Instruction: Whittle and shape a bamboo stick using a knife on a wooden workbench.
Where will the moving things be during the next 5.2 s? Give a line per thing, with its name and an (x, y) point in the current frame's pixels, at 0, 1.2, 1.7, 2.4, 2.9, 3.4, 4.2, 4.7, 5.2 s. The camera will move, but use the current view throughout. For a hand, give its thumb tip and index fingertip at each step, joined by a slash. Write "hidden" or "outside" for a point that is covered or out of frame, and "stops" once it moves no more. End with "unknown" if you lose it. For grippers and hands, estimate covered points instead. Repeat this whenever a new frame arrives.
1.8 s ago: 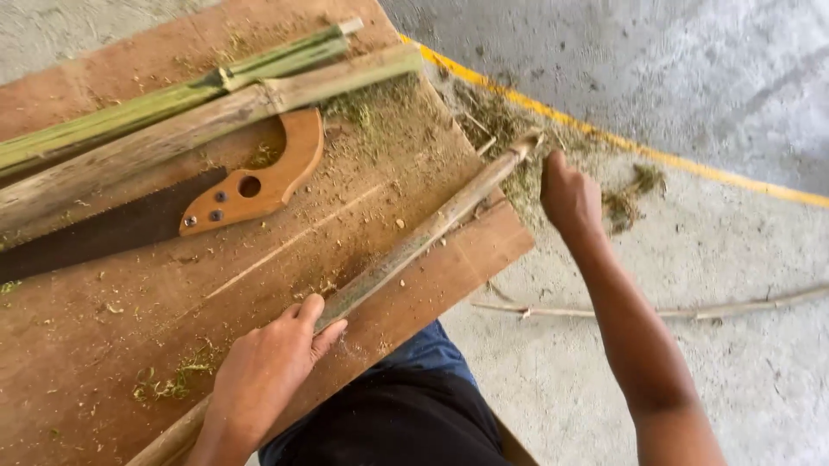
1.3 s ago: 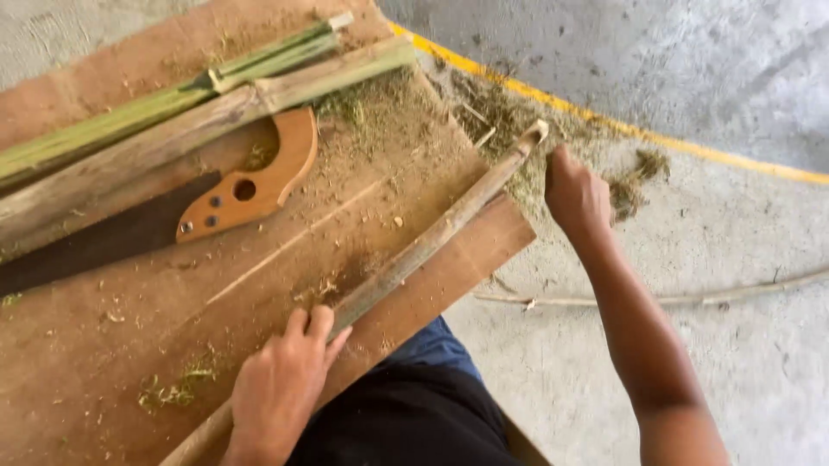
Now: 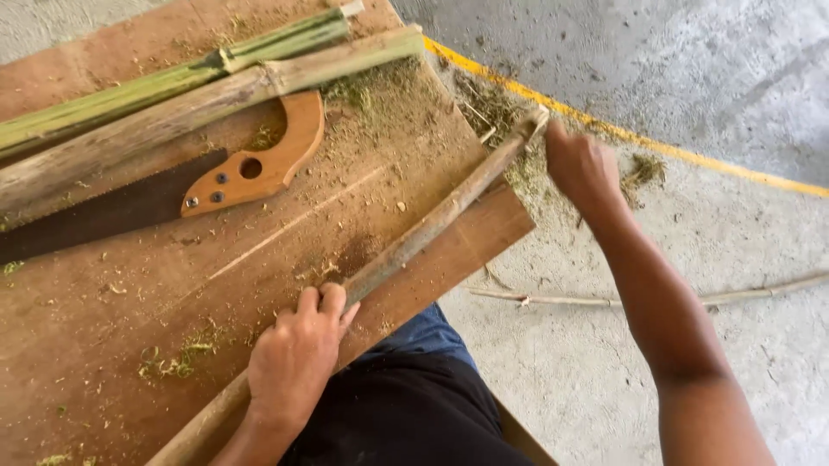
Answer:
thin dry bamboo stick: (382, 267) (381, 275) (384, 275) (361, 272) (385, 257) (399, 256) (399, 263) (399, 256) (393, 261)
steel-bladed knife: (543, 119) (554, 146) (564, 155) (537, 153) (479, 187) (423, 221) (493, 131) (496, 112) (437, 192)
left hand: (354, 312)/(318, 297) (348, 321)/(316, 305) (346, 326)/(316, 295) (204, 411)/(170, 390) (288, 409)/(262, 399) (309, 408)/(285, 400) (310, 418)/(281, 409) (302, 399)/(277, 400) (298, 411)/(278, 398)
right hand: (556, 138)/(560, 143) (552, 167)/(555, 180) (561, 185)/(561, 174) (542, 197)/(548, 166) (503, 209)/(518, 212) (451, 224)/(480, 236) (513, 157)/(529, 169) (516, 156)/(536, 171) (464, 210)/(495, 219)

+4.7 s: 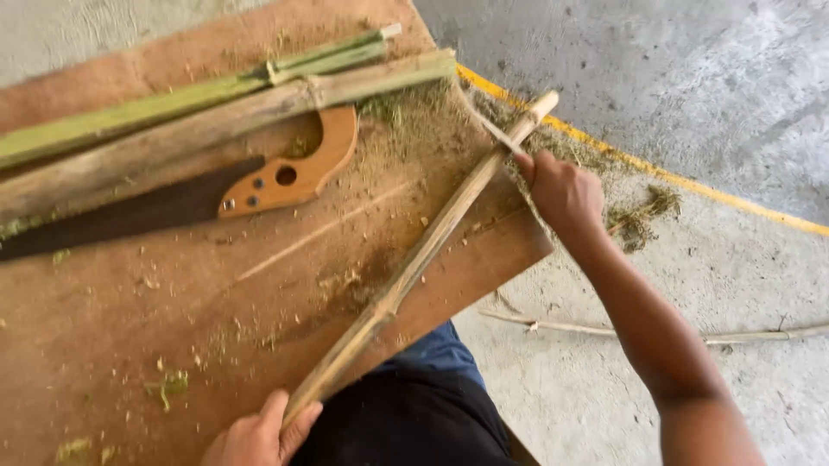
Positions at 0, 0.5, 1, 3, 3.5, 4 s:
thin dry bamboo stick: (409, 273) (403, 278) (398, 275) hidden hidden (408, 294)
steel-bladed knife: (506, 141) (448, 213) (492, 147) (508, 146) (479, 205) (486, 185)
left hand: (309, 409)/(284, 409) (304, 421)/(285, 408) (294, 417)/(276, 412) unknown
right hand: (524, 182)/(543, 197) (474, 231)/(502, 241) (510, 176)/(529, 189) (536, 175)/(544, 160) (510, 226)/(513, 222) (521, 208)/(528, 203)

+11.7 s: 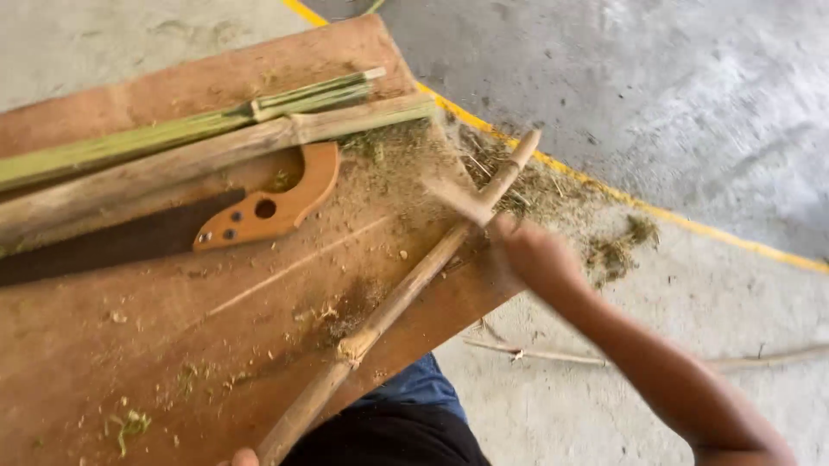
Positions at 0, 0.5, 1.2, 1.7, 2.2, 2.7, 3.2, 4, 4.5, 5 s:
thin dry bamboo stick: hidden hidden (393, 286) (402, 287) (394, 281) (385, 283) (388, 283) (383, 296) (363, 309) (363, 333)
steel-bladed knife: (469, 207) (520, 162) (453, 208) (485, 196) (525, 144) (516, 141) (431, 235) (418, 247) (462, 256) (434, 285)
right hand: (518, 234)/(516, 219) (547, 215)/(540, 195) (492, 241)/(506, 239) (530, 212)/(541, 205) (542, 172)/(550, 174) (522, 170)/(534, 179) (470, 242)/(489, 243) (447, 265)/(467, 259) (479, 289)/(491, 282) (464, 299)/(481, 300)

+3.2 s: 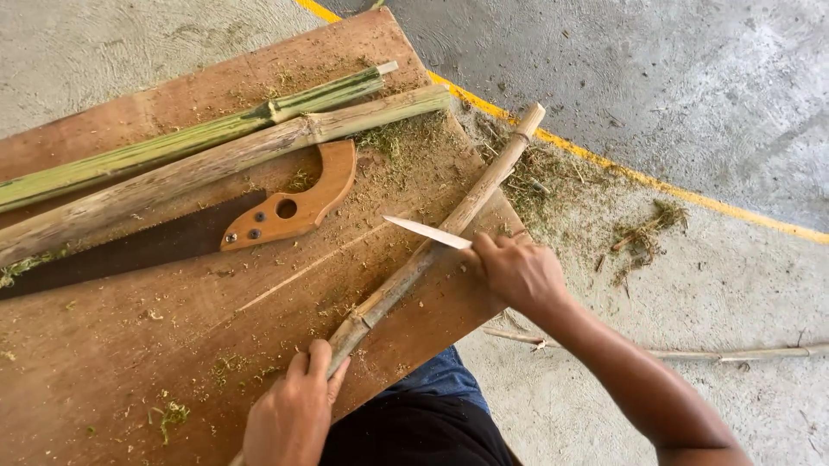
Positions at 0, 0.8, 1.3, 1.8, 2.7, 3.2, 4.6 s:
thin dry bamboo stick: (399, 281) (395, 293) (376, 306) (377, 329) (372, 332) (367, 333) (371, 342)
steel-bladed knife: (440, 236) (427, 246) (469, 254) (443, 283) (471, 250) hidden (526, 201)
left hand: (342, 363)/(317, 351) (336, 372)/(314, 362) (295, 400)/(277, 368) (310, 408)/(290, 379) (307, 405)/(291, 397) (306, 401)/(289, 392) (310, 404)/(292, 406)
right hand: (478, 241)/(496, 242) (455, 263)/(474, 257) (486, 285)/(497, 279) (472, 296)/(489, 297) (499, 272)/(511, 264) (564, 203)/(574, 224) (551, 200)/(569, 221)

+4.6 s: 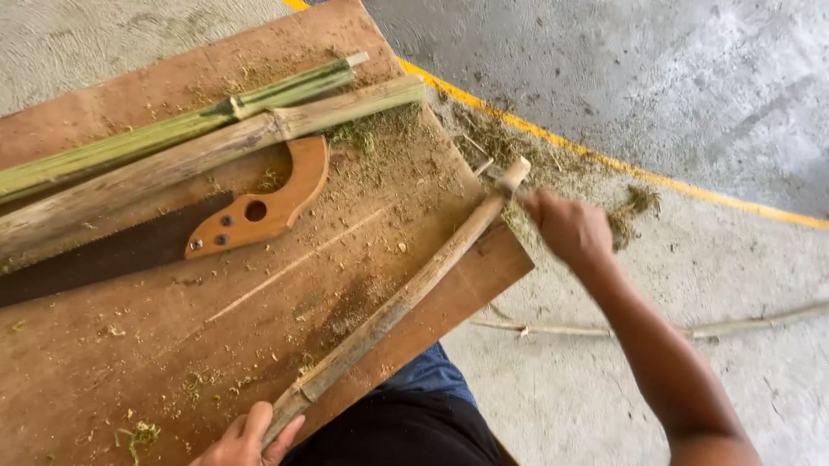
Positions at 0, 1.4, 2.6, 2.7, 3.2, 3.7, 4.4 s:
steel-bladed knife: (506, 190) (511, 184) (497, 180) (492, 178) (509, 152) (524, 150) (530, 166)
left hand: (291, 418)/(272, 422) (284, 414)/(263, 420) (305, 424)/(280, 422) (305, 418)/(278, 414) (308, 426)/(280, 417) stops
right hand: (531, 189)/(550, 210) (531, 194)/(533, 208) (512, 189)/(536, 208) (511, 189)/(535, 208) (527, 171)/(546, 196) (532, 170)/(547, 195) (537, 177)/(548, 200)

